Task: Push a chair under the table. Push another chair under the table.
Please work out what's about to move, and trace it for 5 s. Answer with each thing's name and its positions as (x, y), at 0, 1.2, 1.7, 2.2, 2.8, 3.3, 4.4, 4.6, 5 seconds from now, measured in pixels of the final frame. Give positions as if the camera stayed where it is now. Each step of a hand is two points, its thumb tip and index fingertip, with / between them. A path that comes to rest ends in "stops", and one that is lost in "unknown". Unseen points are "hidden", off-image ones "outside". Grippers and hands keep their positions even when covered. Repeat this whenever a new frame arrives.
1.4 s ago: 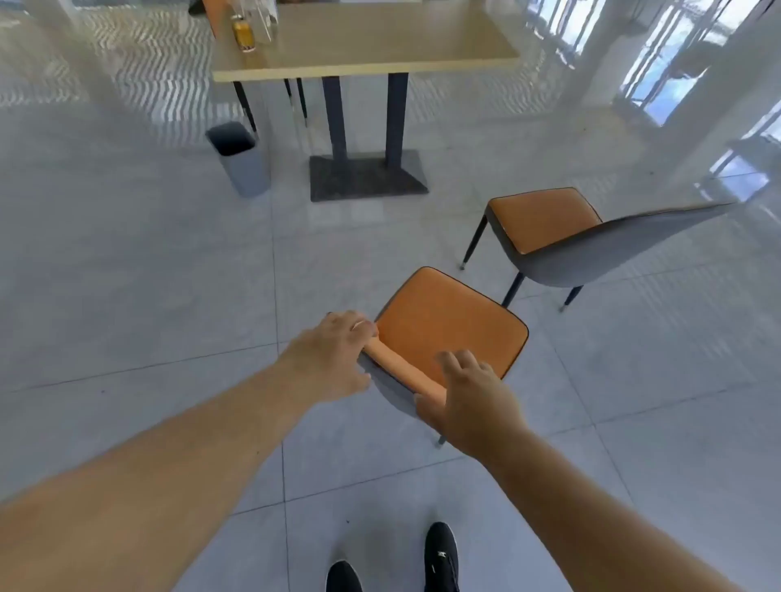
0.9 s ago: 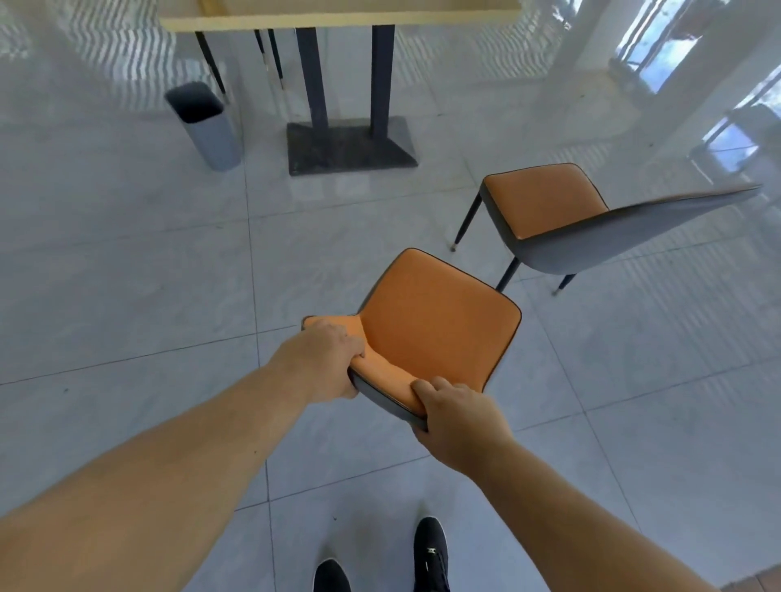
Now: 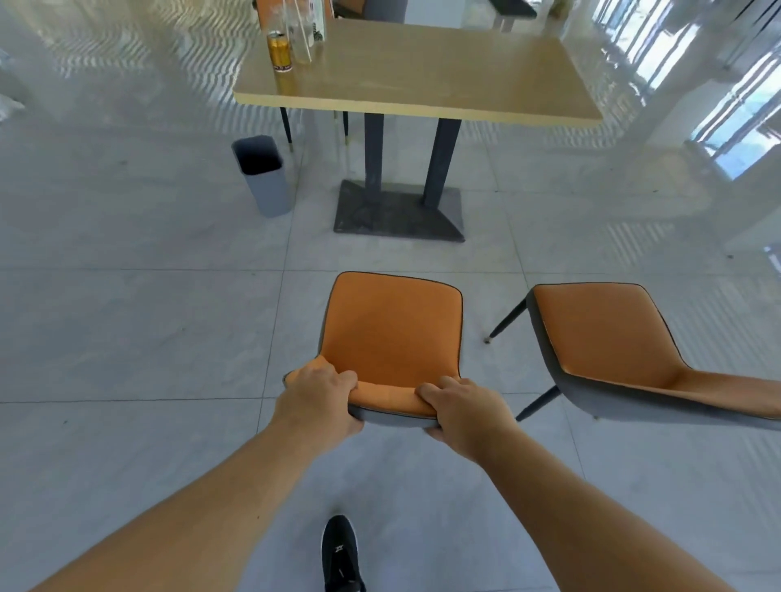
orange chair with grey back: (388, 348) (374, 208) (375, 194) stops
orange chair with grey back: (622, 354) (622, 354) (622, 354) (622, 354) (622, 354) (622, 354) (608, 356) (608, 357) (601, 346)
left hand: (363, 415)/(351, 397) (358, 188)/(352, 174) (365, 167)/(356, 154) (367, 170)/(357, 156) (440, 171)/(424, 145) (754, 338)/(718, 297) outside/(779, 408) outside (777, 403)/(749, 381)
right hand: (420, 419)/(419, 395) (399, 186)/(403, 177) (404, 165)/(407, 158) (402, 165)/(405, 159) (460, 175)/(474, 144) outside outside outside outside

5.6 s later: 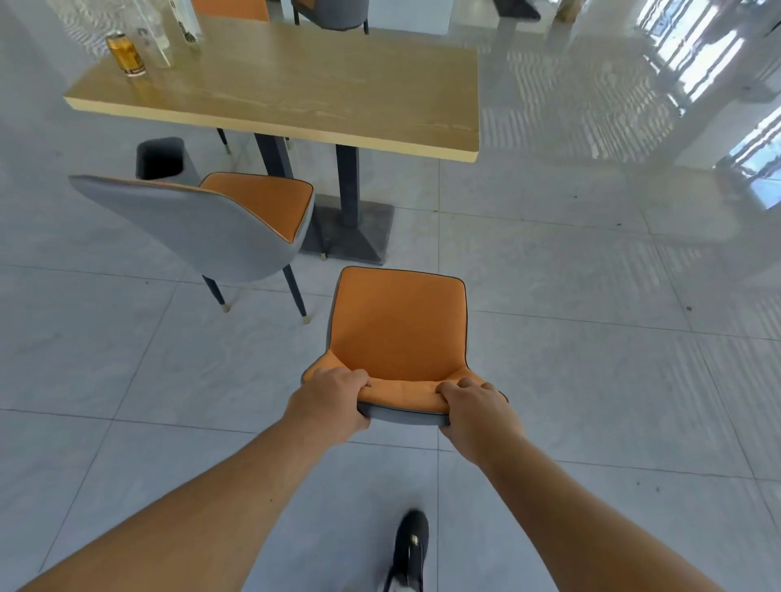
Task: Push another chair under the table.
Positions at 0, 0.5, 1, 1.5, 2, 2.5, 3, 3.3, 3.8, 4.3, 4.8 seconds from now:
orange chair with grey back: (226, 226) (226, 226) (226, 226) (226, 226) (224, 209) (213, 193) (202, 176) (199, 138) (199, 138) hidden hidden
orange chair with grey back: (400, 344) (383, 276) (380, 240) (380, 238) (381, 234) (373, 231) (354, 229) (354, 231) (354, 231) (354, 231) hidden
left hand: (368, 412)/(367, 388) (354, 285)/(354, 266) (355, 227)/(355, 212) (334, 224)/(333, 207) (167, 214)/(174, 195) (175, 215)/(173, 202) (190, 219)/(183, 206) (213, 178)/(207, 181) (364, 33)/(357, 16) outside outside
right hand: (440, 416)/(440, 398) (410, 282)/(412, 273) (414, 226)/(413, 220) (390, 233)/(399, 222) (333, 221)/(342, 212) (325, 222)/(325, 222) (290, 219)/(293, 220) (266, 191)/(292, 195) (402, 48)/(442, 51) outside outside

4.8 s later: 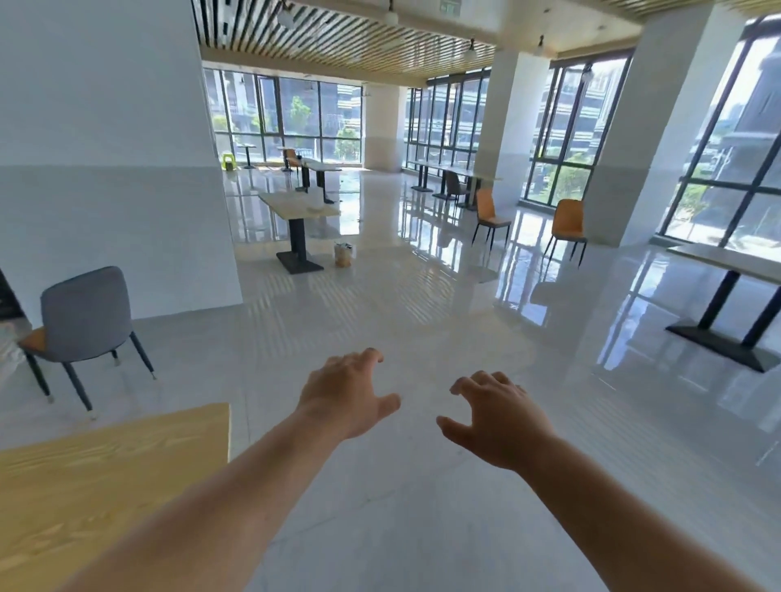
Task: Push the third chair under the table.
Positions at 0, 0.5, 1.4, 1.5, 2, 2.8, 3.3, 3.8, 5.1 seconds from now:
orange chair with grey back: (83, 323) (83, 323) (83, 323) (83, 323) (83, 323) (83, 323) (81, 324) (79, 331) (173, 387)
left hand: (402, 394)/(377, 357) (367, 279)/(353, 260) (272, 227)/(265, 225) (256, 224)/(251, 220) (206, 213)/(195, 209) (99, 244)/(81, 244) (76, 286)/(66, 283) (85, 283)/(82, 284) (174, 293)/(173, 297)
right hand: (437, 419)/(451, 389) (394, 272)/(402, 256) (268, 217)/(259, 210) (254, 216)/(245, 209) (210, 203)/(204, 197) (116, 233)/(105, 231) (101, 273)/(90, 273) (109, 275)/(102, 276) (143, 298)/(141, 302)

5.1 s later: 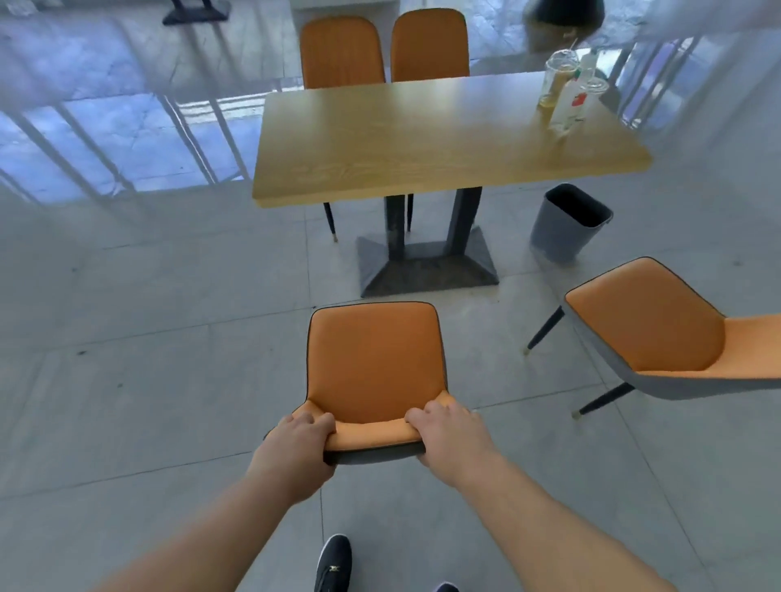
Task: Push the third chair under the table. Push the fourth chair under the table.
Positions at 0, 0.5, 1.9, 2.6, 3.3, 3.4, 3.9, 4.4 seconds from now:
orange chair with grey back: (372, 381) (371, 336) (377, 287) stops
orange chair with grey back: (665, 336) (665, 336) (665, 336) (665, 336) (681, 326) (678, 325) (658, 331) (583, 332)
left hand: (337, 453)/(336, 436) (338, 373)/(347, 356) (479, 260)/(465, 242) outside outside outside outside (772, 373)/(755, 357)
right hand: (417, 444)/(414, 423) (413, 365)/(406, 350) (513, 247)/(530, 233) outside outside outside outside outside

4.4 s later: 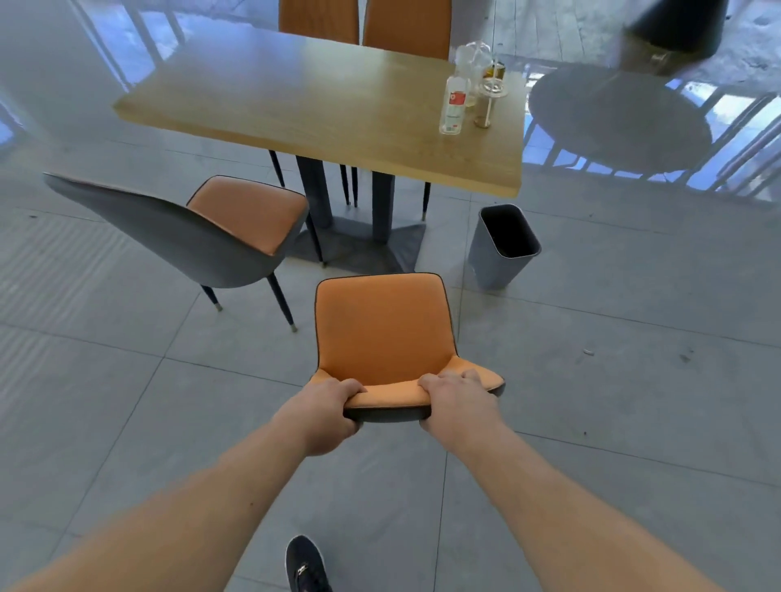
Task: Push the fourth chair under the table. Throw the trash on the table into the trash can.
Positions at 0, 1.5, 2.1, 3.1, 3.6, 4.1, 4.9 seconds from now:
orange chair with grey back: (214, 232) (220, 228) (225, 235) (242, 237) stops
orange chair with grey back: (390, 345) (357, 256) (353, 256) (350, 245) stops
left hand: (361, 419)/(371, 399) (203, 220)/(216, 203) (144, 204)/(145, 204) (209, 157)/(211, 145) (449, 101)/(446, 78) (602, 108)/(573, 93) (677, 31)/(634, 28)
right hand: (424, 413)/(422, 392) (296, 249)/(308, 237) (260, 231)/(263, 227) (244, 166)/(275, 162) (473, 116)/(510, 125) (669, 106)/(680, 119) (756, 17)/(753, 13)

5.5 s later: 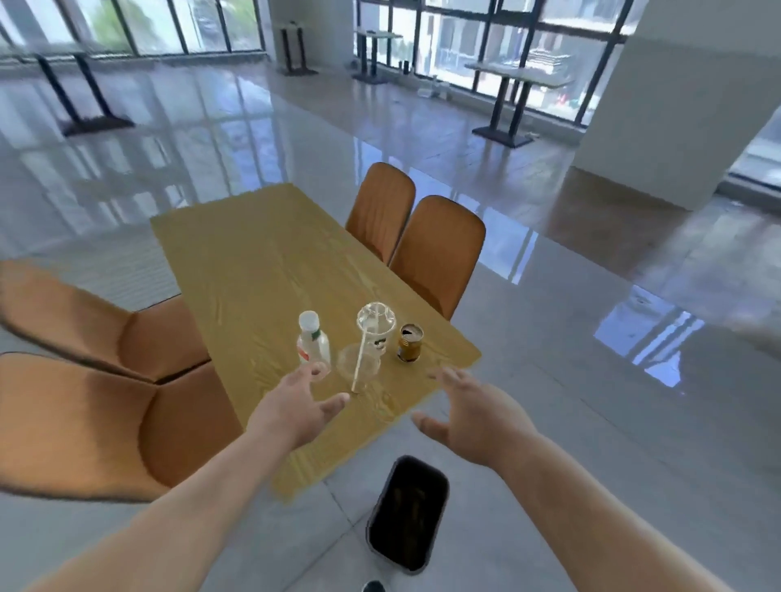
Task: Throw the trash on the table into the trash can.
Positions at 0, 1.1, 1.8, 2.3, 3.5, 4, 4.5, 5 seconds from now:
gold drink can: (410, 343) (407, 339) (432, 406) (429, 467) hidden hidden hidden hidden
clear plastic cup with white straw: (358, 367) (360, 364) (399, 427) (401, 496) hidden hidden hidden hidden
clear lidded plastic cup with logo: (376, 328) (376, 328) (376, 328) (376, 328) (376, 328) (372, 330) (417, 395) (439, 464)
clear plastic bottle with white cap: (312, 345) (312, 345) (312, 345) (312, 345) (312, 345) (319, 349) (377, 427) (407, 487)
left hand: (347, 392)/(320, 366) (394, 359)/(339, 350) (426, 436)/(383, 414) (429, 498)/(385, 486) (351, 356)/(301, 348) (337, 343)/(307, 339) (404, 427)/(371, 416) (433, 485)/(398, 476)
right hand: (411, 410)/(431, 366) (415, 347)/(404, 313) (436, 420)/(429, 391) (433, 475)/(424, 447) (397, 338)/(397, 298) (378, 339)/(366, 305) (426, 414)/(412, 370) (442, 474)/(433, 421)

